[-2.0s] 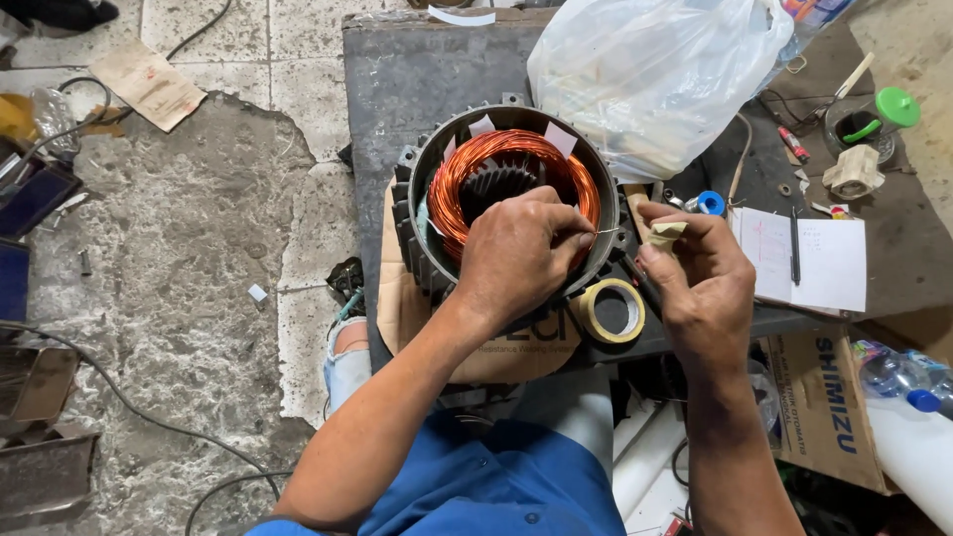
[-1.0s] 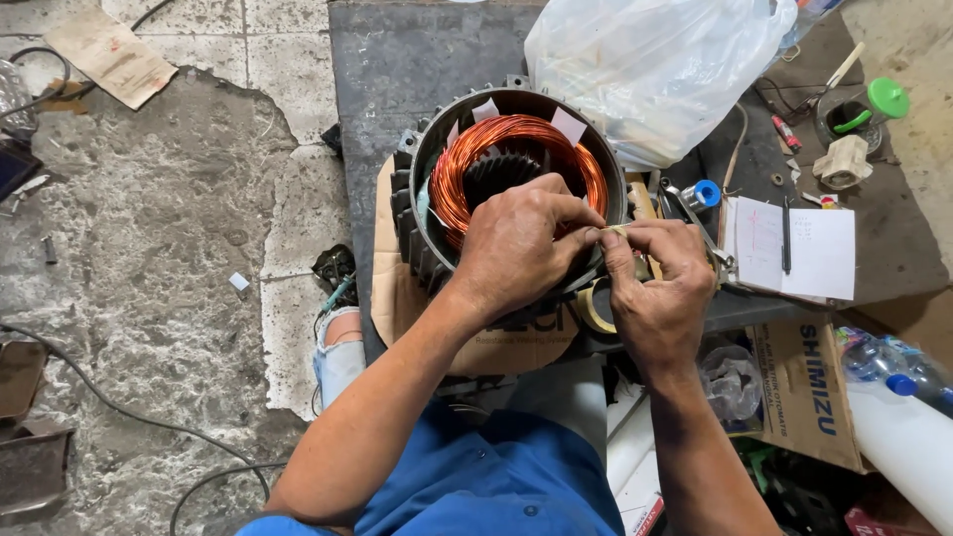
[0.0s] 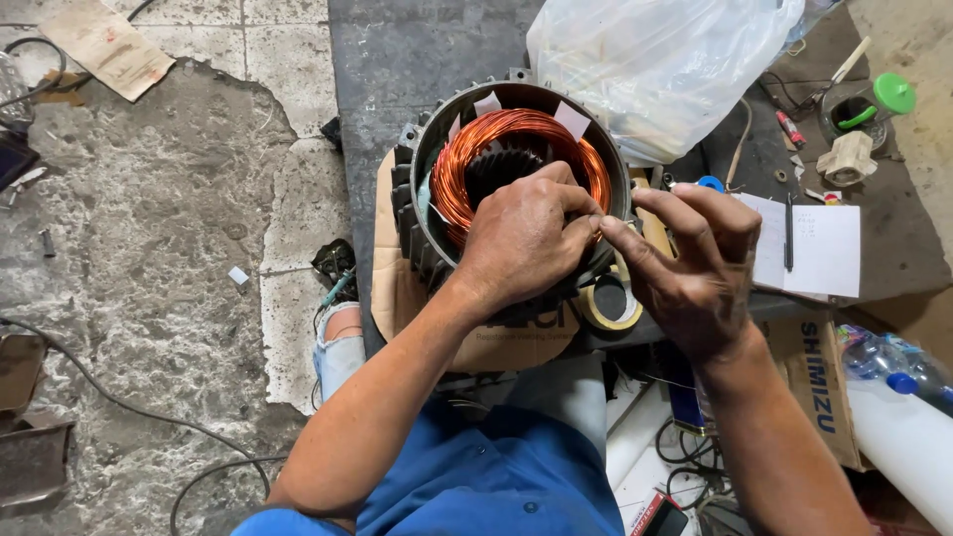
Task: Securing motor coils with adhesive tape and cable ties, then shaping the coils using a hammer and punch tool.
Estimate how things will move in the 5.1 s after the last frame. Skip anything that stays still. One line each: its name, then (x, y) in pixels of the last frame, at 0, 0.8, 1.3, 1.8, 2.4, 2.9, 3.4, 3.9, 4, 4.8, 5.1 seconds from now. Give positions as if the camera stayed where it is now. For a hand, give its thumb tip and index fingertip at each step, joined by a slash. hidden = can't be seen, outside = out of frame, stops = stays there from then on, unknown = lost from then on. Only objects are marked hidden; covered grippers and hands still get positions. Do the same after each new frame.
strip of masking tape: (606, 226) (619, 220) (611, 240) (612, 260) (623, 207) (630, 217) (606, 262) (611, 241) (613, 239) (633, 221) (607, 268)
left hand: (597, 214)/(592, 230) (591, 232)/(598, 228) (592, 227)/(605, 218) (605, 234)/(608, 232) (592, 232)/(595, 233) (594, 235)/(597, 236) (600, 236)/(602, 239) (588, 240)/(599, 238) (589, 241)/(598, 236) (593, 239)/(595, 242) (604, 238)/(600, 240)
right hand: (617, 232)/(601, 220) (649, 206)/(634, 190) (614, 260)/(623, 210) (674, 205)/(649, 217) (622, 223)/(621, 223) (621, 221)/(623, 248) (627, 277)/(614, 258) (614, 235)/(608, 238) (621, 237)/(617, 234) (619, 237)/(622, 252) (635, 265)/(612, 249)

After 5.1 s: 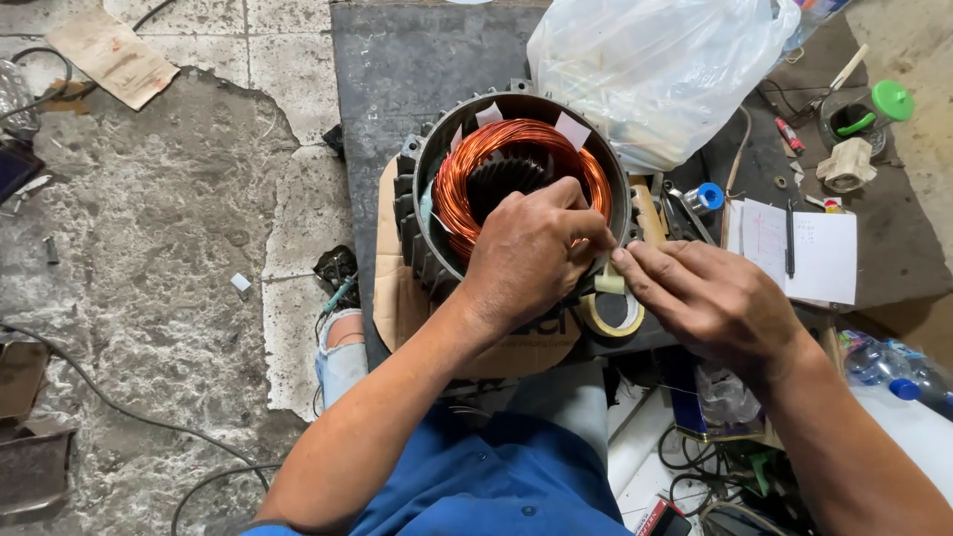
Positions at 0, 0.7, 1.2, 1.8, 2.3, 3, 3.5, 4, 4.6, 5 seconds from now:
strip of masking tape: (610, 277) (622, 258) (630, 245) (609, 279) (621, 258) (630, 246) (631, 242) (621, 254) stops
right hand: (638, 273)/(616, 258) (632, 244)/(619, 235) (639, 251)/(614, 273) (637, 272)/(615, 258) (609, 262)/(605, 256) (677, 259)/(665, 258) (618, 247)/(622, 270) (630, 256)/(612, 255) (667, 244)/(639, 225) (609, 256)/(604, 252)

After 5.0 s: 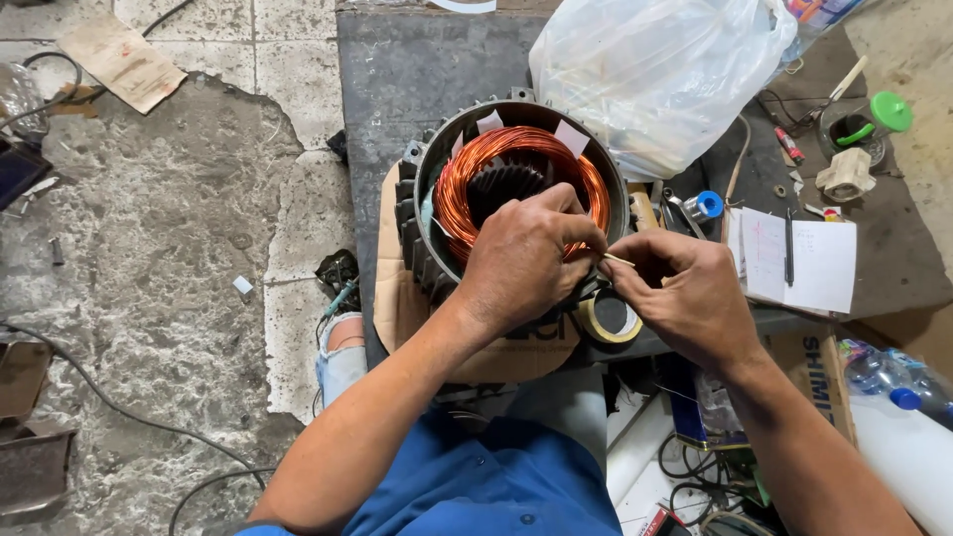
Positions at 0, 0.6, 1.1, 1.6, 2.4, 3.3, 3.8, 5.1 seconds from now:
strip of masking tape: (618, 259) (617, 230) (619, 258) (622, 246) (609, 260) (620, 252) (606, 262) (619, 259)
right hand: (605, 260)/(599, 257) (620, 233)/(616, 243) (653, 234)/(626, 285) (615, 266)/(616, 255) (608, 263)/(599, 263) (619, 254)/(613, 274) (631, 275)/(612, 254) (668, 235)/(635, 268)

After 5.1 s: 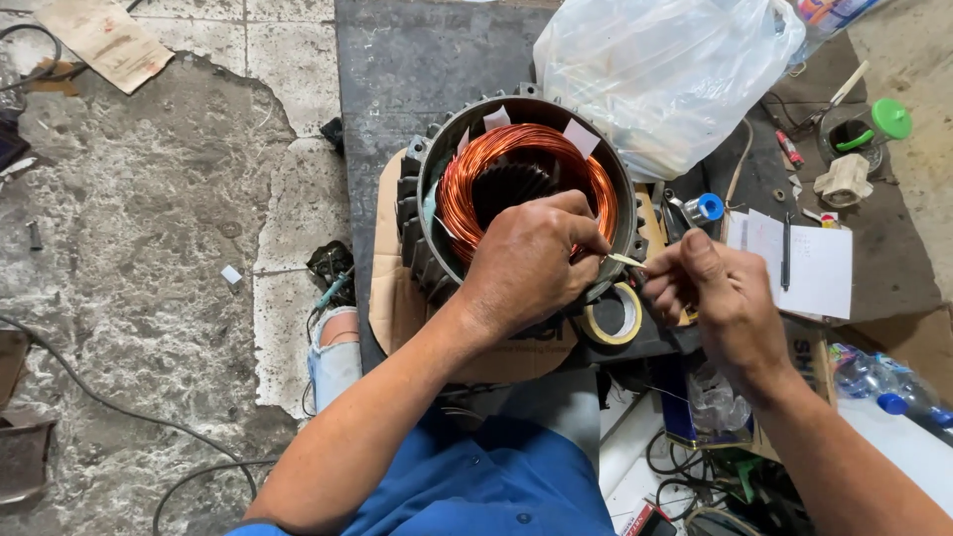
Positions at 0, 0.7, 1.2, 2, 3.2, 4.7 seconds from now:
roll of yellowish masking tape: (610, 313) (610, 313) (610, 313) (610, 313) (637, 323) (634, 352)
strip of masking tape: (625, 261) (603, 244) (610, 250) (622, 259) stops
left hand: (592, 253)/(604, 256) (590, 257)/(597, 251) (595, 257)/(603, 246) (597, 257)/(620, 240) (690, 370)/(689, 328) (665, 358)/(652, 349)
right hand: (677, 238)/(640, 270) (623, 263)/(605, 252) (618, 243)/(616, 272) (622, 329)/(629, 307) (710, 332)/(732, 314) (702, 355)/(698, 334)

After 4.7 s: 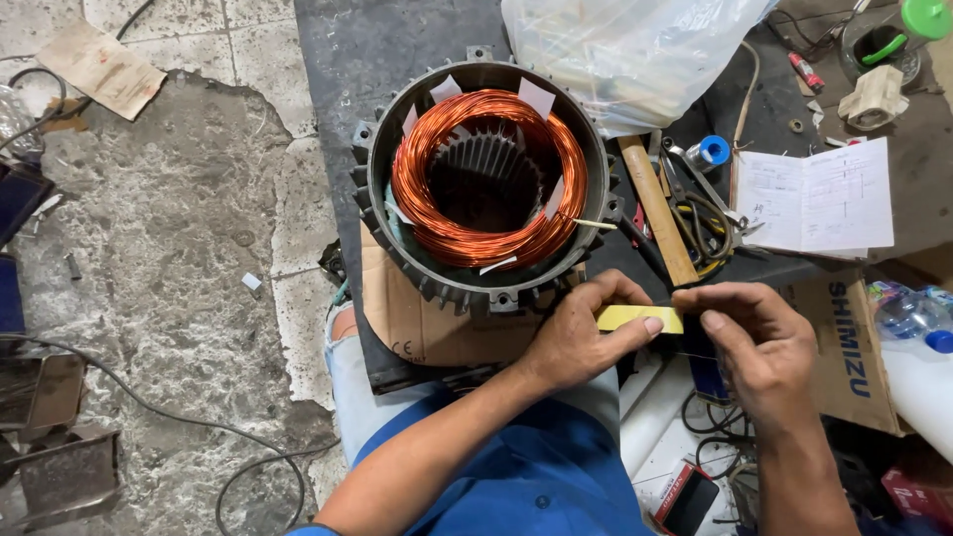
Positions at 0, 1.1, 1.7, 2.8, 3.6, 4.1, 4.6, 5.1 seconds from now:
roll of yellowish masking tape: (637, 319) (625, 287) (623, 291) (620, 302) (630, 302) (620, 268) (604, 247) (590, 263)
strip of masking tape: hidden hidden (646, 297) (650, 310) (676, 318) (762, 267) (662, 267) (681, 255)
left hand: (656, 325)/(643, 316) (650, 318)/(650, 281) (650, 309)/(662, 275) (644, 316)/(647, 305) (661, 317)/(666, 307) (657, 301)/(659, 297) (642, 259)/(644, 255) (592, 263)/(609, 245)
right hand: (698, 317)/(692, 295) (662, 299)/(673, 279) (659, 305)/(663, 305) (654, 309)/(658, 303) (663, 305)/(665, 294) (733, 244)/(728, 255) (659, 265)/(696, 220) (684, 257)/(690, 244)

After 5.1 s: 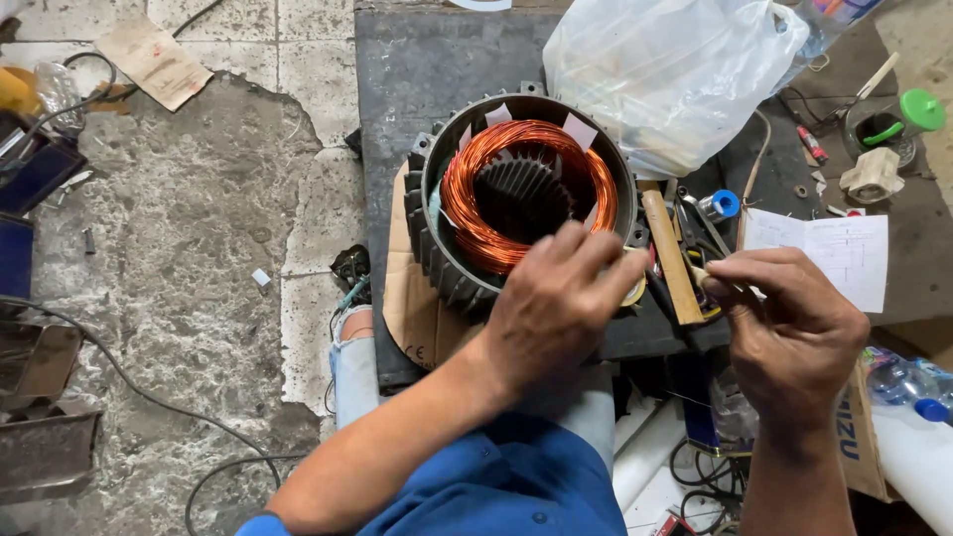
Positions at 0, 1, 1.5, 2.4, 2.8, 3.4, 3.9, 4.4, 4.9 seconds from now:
strip of masking tape: (703, 277) (610, 231) (610, 229) (606, 241) (620, 243) hidden hidden (625, 241) (624, 233)
left hand: (625, 272)/(641, 258) (593, 243)/(599, 237) (604, 234)/(604, 227) (588, 242)/(607, 232) (595, 240)/(601, 241) (597, 236)/(588, 236) (590, 240)/(598, 237) (595, 246)/(600, 228) (597, 240)/(599, 239)
right hand: (705, 280)/(712, 267) (612, 238)/(602, 188) (612, 237)/(602, 192) (615, 240)/(626, 244) (643, 236)/(628, 218) (626, 258)/(599, 244) (620, 242)/(607, 243) (617, 230)/(617, 244) (660, 212)/(685, 194)

